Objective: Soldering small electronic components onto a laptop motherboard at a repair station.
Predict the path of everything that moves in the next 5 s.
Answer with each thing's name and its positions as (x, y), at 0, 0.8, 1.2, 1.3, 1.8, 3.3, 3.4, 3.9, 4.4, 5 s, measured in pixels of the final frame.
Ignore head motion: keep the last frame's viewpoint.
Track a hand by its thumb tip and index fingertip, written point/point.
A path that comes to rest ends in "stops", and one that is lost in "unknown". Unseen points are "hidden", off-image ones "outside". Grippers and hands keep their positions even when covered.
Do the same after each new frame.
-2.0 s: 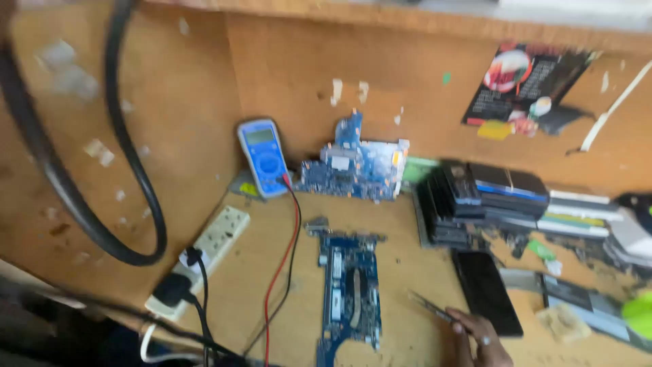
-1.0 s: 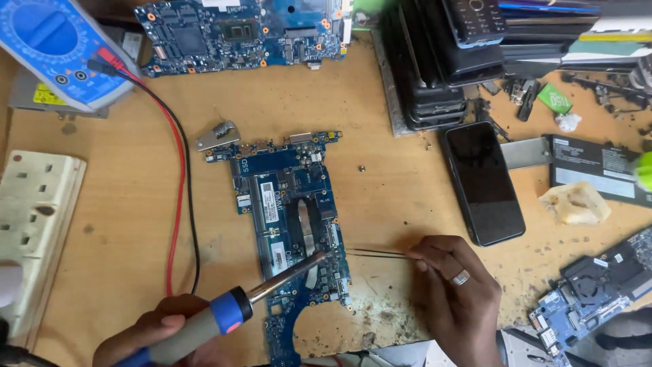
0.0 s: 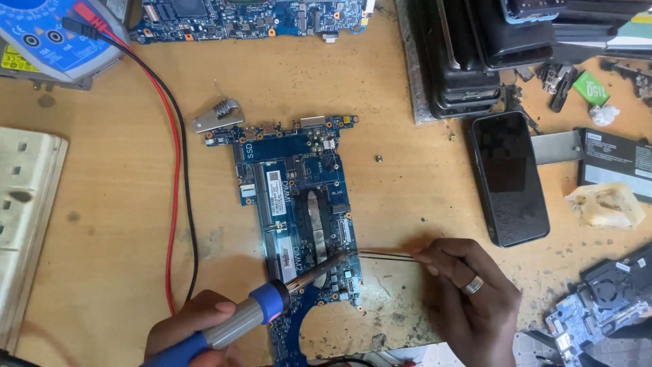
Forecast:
blue and grey soldering iron: (269, 301) (308, 299) (447, 305) (480, 331) (477, 247) (481, 249) (478, 252) (485, 247) (481, 251) (484, 255)
black tweezers: (399, 257) (434, 219) stops
solder wire wound on a metal plate: (220, 114) (220, 114) (220, 114) (220, 114) hidden (227, 290) (225, 291) (270, 297) (297, 289) (300, 292)
left hand: (230, 331)/(238, 318) (302, 350)/(297, 352) outside outside (228, 137)/(205, 118) (242, 283)/(247, 281) (248, 284)/(239, 273) (290, 292)/(289, 283) (313, 288)/(312, 281) (322, 287)/(318, 276)
right hand: (441, 262)/(418, 255) (459, 311)/(475, 309) (469, 344)/(473, 316) (475, 327)/(520, 340) (483, 278)/(521, 283) (512, 305)/(550, 293) (510, 307)/(547, 295) (531, 287)/(556, 263) (536, 284)/(553, 263) (547, 287)/(559, 266)

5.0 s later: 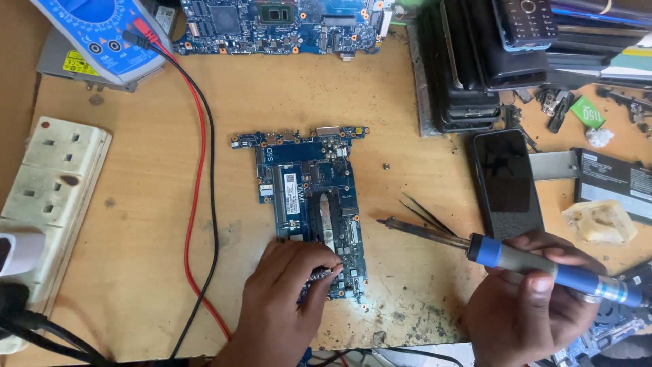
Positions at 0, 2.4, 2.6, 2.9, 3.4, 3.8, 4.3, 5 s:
blue and grey soldering iron: (486, 251) (514, 276) (525, 263) (516, 240) (510, 252) (486, 256) (470, 257) (467, 257)
solder wire wound on a metal plate: (316, 276) hidden hidden (305, 296) (307, 290) stops
right hand: (541, 279)/(553, 262) outside/(526, 347) (533, 333)/(513, 329) (534, 309)/(547, 292) (549, 286)/(581, 277) (551, 275)/(553, 259) (528, 267)/(527, 252) (526, 267)/(527, 252)

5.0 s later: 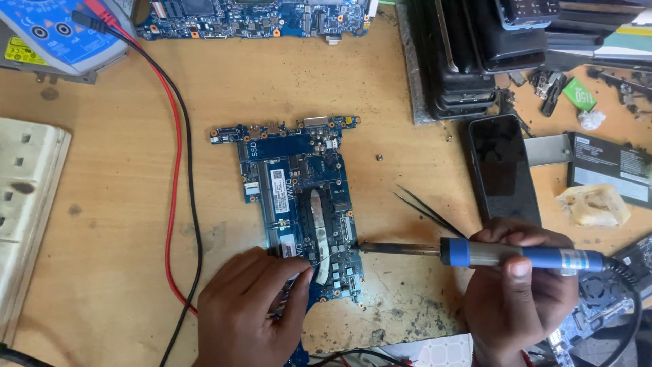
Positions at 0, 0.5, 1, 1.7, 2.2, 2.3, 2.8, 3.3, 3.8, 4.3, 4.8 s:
solder wire wound on a metal plate: (282, 298) (282, 298) (280, 298) (280, 299) (280, 299) (281, 299) (281, 299) (263, 322) (276, 299) (283, 300) (282, 300)
left hand: (311, 273)/(307, 267) (310, 274)/(305, 267) (310, 273)/(306, 268) (310, 274)/(306, 268) (310, 274)/(307, 266) (310, 274)/(307, 267) (310, 274)/(307, 267) (292, 293)/(286, 284) (305, 277)/(300, 265) (312, 277)/(308, 265) (310, 274)/(309, 266)
right hand: (517, 262)/(517, 244) (514, 262)/(515, 245) (515, 264)/(516, 246) (514, 265)/(514, 246) (515, 264)/(515, 246) (514, 264)/(514, 246) (514, 266)/(518, 248) (527, 268)/(531, 251) (514, 268)/(519, 250) stops

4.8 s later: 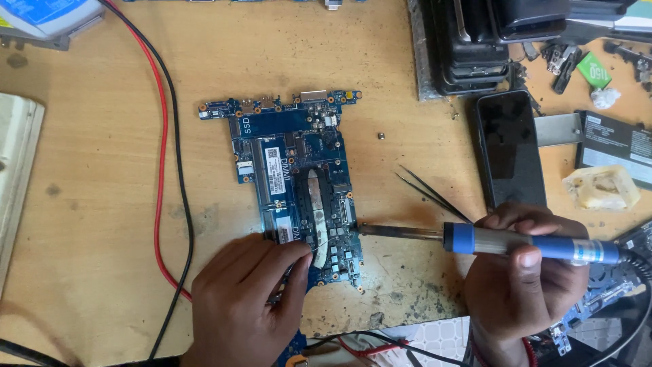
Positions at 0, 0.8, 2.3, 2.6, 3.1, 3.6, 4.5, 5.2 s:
solder wire wound on a metal plate: (280, 284) (282, 284) hidden hidden hidden hidden (294, 266) (297, 256)
left hand: (309, 258)/(308, 249) (312, 259)/(308, 248) (329, 248)/(326, 250) (327, 252)/(326, 249) (330, 248)/(330, 250) (328, 245)/(328, 250) (317, 252)/(314, 242) (315, 251)/(314, 240)

